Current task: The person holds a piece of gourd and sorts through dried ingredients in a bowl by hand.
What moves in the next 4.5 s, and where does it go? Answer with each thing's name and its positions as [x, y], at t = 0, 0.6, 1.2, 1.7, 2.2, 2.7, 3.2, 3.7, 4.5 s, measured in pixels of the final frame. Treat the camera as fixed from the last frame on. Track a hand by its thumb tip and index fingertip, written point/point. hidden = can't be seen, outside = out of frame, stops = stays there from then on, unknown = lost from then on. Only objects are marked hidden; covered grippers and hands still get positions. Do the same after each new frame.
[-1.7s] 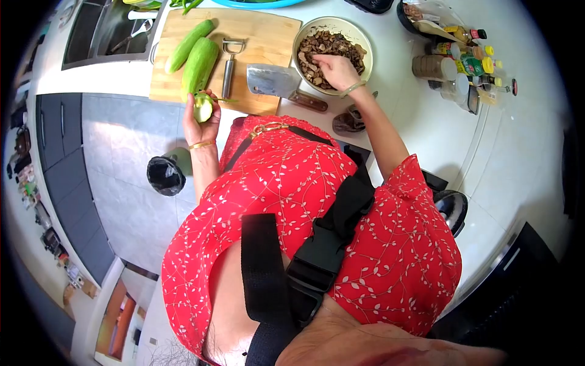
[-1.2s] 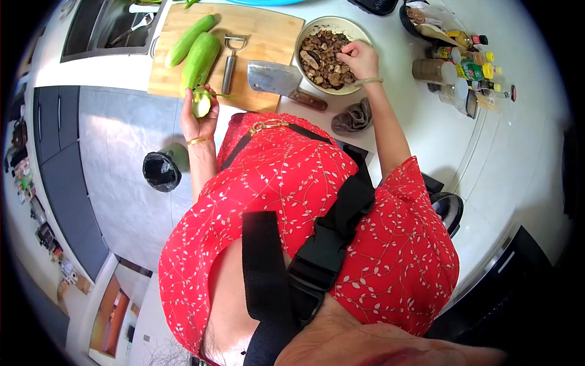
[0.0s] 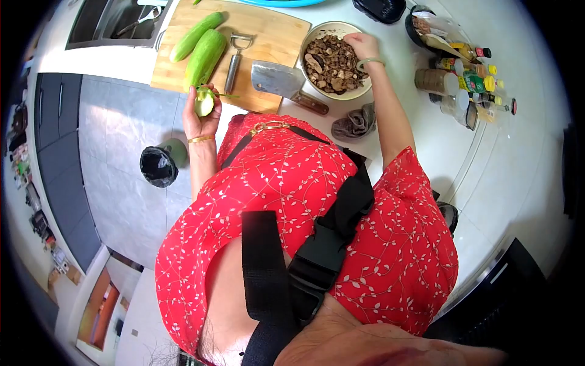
right hand: [347, 38]/[346, 39] [361, 46]/[356, 45] [363, 42]/[353, 44] [346, 45]/[345, 44] [342, 45]/[340, 43] [344, 43]/[345, 41] [360, 49]/[358, 47] [357, 46]/[351, 47] [331, 62]/[331, 59]

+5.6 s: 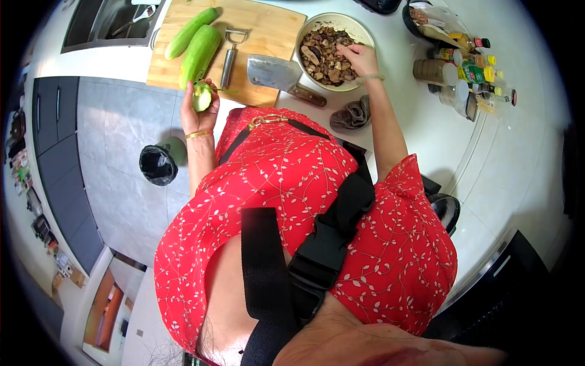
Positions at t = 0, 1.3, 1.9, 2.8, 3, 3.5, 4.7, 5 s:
right hand: [339, 51]/[340, 49] [338, 52]/[335, 50] [348, 48]/[343, 49] [326, 56]/[328, 51] [332, 51]/[331, 48] [349, 44]/[342, 44] [312, 40]/[312, 35] [317, 37]/[315, 34]

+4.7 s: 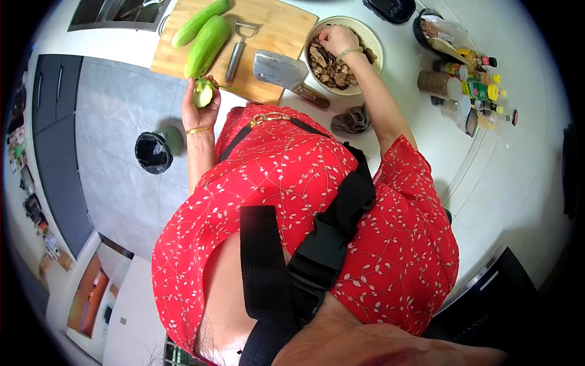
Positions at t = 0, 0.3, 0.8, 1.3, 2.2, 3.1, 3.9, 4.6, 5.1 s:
right hand: [322, 41]/[322, 36] [327, 39]/[326, 36] [351, 43]/[347, 42] [351, 47]/[346, 44] [355, 47]/[346, 45] [374, 42]/[361, 37] [365, 43]/[352, 48] [371, 41]/[351, 38] [361, 46]/[350, 36]

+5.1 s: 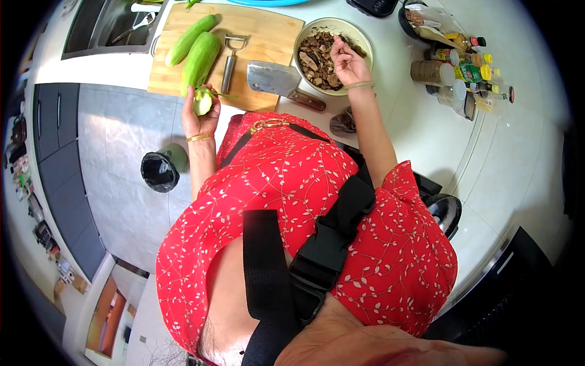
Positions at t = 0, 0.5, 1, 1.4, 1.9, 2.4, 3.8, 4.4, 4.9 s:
right hand: [347, 44]/[336, 36] [345, 48]/[335, 35] [345, 46]/[335, 36] [347, 44]/[337, 34] [335, 48]/[333, 49] [326, 55]/[326, 53] [343, 40]/[336, 46] [324, 36]/[325, 35] [314, 43]/[315, 41]

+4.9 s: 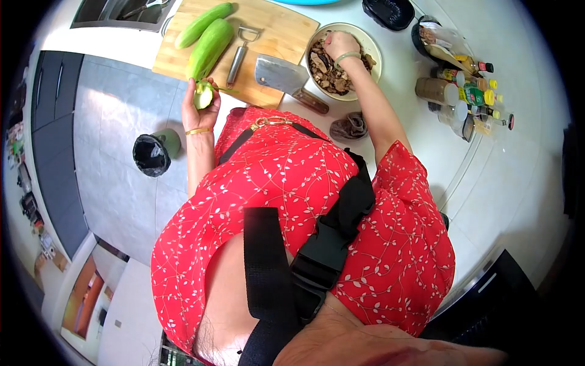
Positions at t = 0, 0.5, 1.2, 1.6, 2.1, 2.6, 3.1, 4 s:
right hand: [326, 45]/[328, 43] [339, 42]/[338, 44] [354, 39]/[346, 39] [331, 39]/[327, 40] [363, 43]/[353, 40] [352, 62]/[350, 59] [354, 60]/[355, 56] [347, 58]/[350, 53]

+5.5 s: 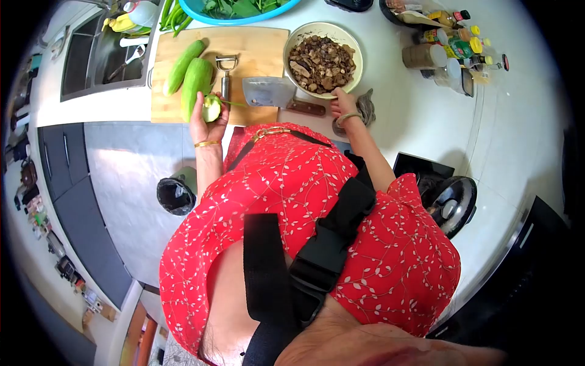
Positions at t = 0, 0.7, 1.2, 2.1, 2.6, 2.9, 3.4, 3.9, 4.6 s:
cut piece of green gourd: [211, 108] [209, 109] [208, 111] [207, 112] [207, 114] [207, 114] [207, 115] [205, 118] [205, 120]
left hand: [198, 95]/[211, 94] [196, 97]/[210, 95] [195, 97]/[209, 96] [194, 99]/[208, 97] [194, 101]/[207, 99] [193, 101]/[206, 100] [193, 102]/[207, 101] [192, 106]/[205, 105] [191, 108]/[204, 106]
right hand: [333, 91]/[338, 99] [337, 85]/[339, 90] [341, 85]/[343, 89] [338, 85]/[341, 89] [339, 86]/[342, 91] [342, 82]/[345, 87] [341, 85]/[343, 92] [343, 76]/[344, 77] [320, 70]/[323, 64]

